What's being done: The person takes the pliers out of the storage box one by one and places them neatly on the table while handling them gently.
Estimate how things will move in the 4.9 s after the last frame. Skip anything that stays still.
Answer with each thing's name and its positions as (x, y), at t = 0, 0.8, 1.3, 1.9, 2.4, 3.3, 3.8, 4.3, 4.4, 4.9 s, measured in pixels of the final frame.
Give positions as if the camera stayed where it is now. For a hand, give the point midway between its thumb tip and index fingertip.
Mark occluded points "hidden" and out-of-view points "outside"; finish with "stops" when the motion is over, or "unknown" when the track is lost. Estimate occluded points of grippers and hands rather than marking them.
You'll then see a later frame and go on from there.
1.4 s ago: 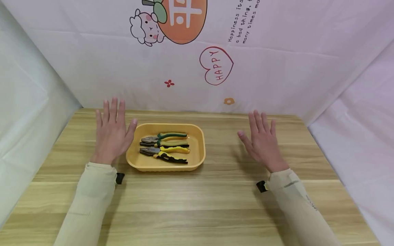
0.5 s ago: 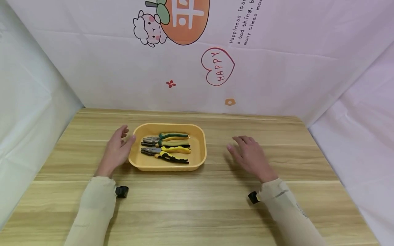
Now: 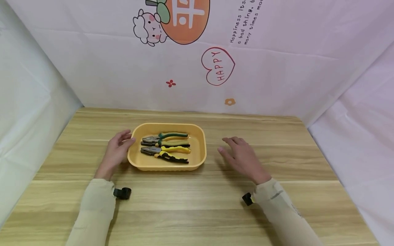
right hand: (224, 144) (209, 142) (195, 141) (181, 147) (173, 149) (172, 154) stops

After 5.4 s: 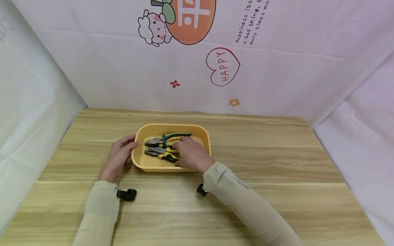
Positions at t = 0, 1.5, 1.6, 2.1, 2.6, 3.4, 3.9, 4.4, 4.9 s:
yellow and black needle-nose pliers: (169, 153) (176, 142) (180, 141) (195, 135) (208, 134) (227, 136) (229, 137) (230, 139) (228, 142)
right hand: (177, 156) (186, 146) (188, 146) (203, 141) (217, 141) (235, 142) (235, 144) (235, 146) (231, 151)

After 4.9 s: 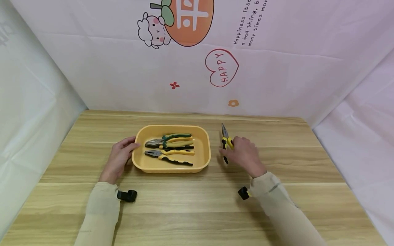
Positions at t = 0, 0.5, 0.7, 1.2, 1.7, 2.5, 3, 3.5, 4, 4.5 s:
right hand: (230, 152) (227, 154) (226, 155) (225, 156) (224, 156) (224, 156) (225, 152) (227, 142) (223, 138) (211, 139)

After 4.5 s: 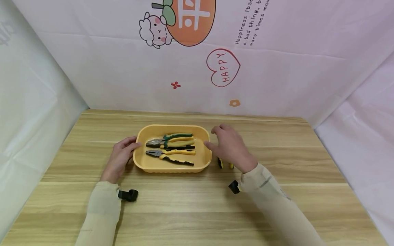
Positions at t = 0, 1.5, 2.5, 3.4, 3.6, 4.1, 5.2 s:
right hand: (212, 138) (179, 142) (175, 142) (177, 142) (177, 142) (178, 144) (177, 139)

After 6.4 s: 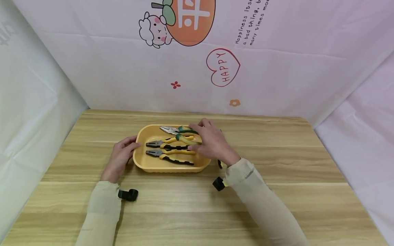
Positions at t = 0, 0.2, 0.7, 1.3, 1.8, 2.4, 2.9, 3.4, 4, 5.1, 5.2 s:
green and yellow combination pliers: (182, 133) (185, 133) (192, 132) (202, 132) (210, 132) (220, 132) (227, 134) (235, 134) (240, 136) (243, 139) (243, 140)
right hand: (191, 137) (194, 137) (201, 136) (211, 136) (218, 136) (229, 137) (236, 139) (244, 140) (249, 142) (248, 150) (247, 151)

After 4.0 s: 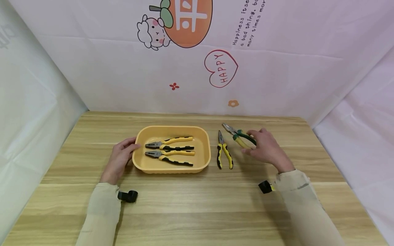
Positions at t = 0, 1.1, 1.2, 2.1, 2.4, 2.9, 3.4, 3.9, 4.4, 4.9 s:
green and yellow combination pliers: (239, 136) (242, 140) (241, 140) (239, 145) stops
right hand: (247, 142) (247, 150) (246, 151) (244, 155) (243, 155) (244, 155) (244, 155) (245, 154) (246, 149) (248, 139)

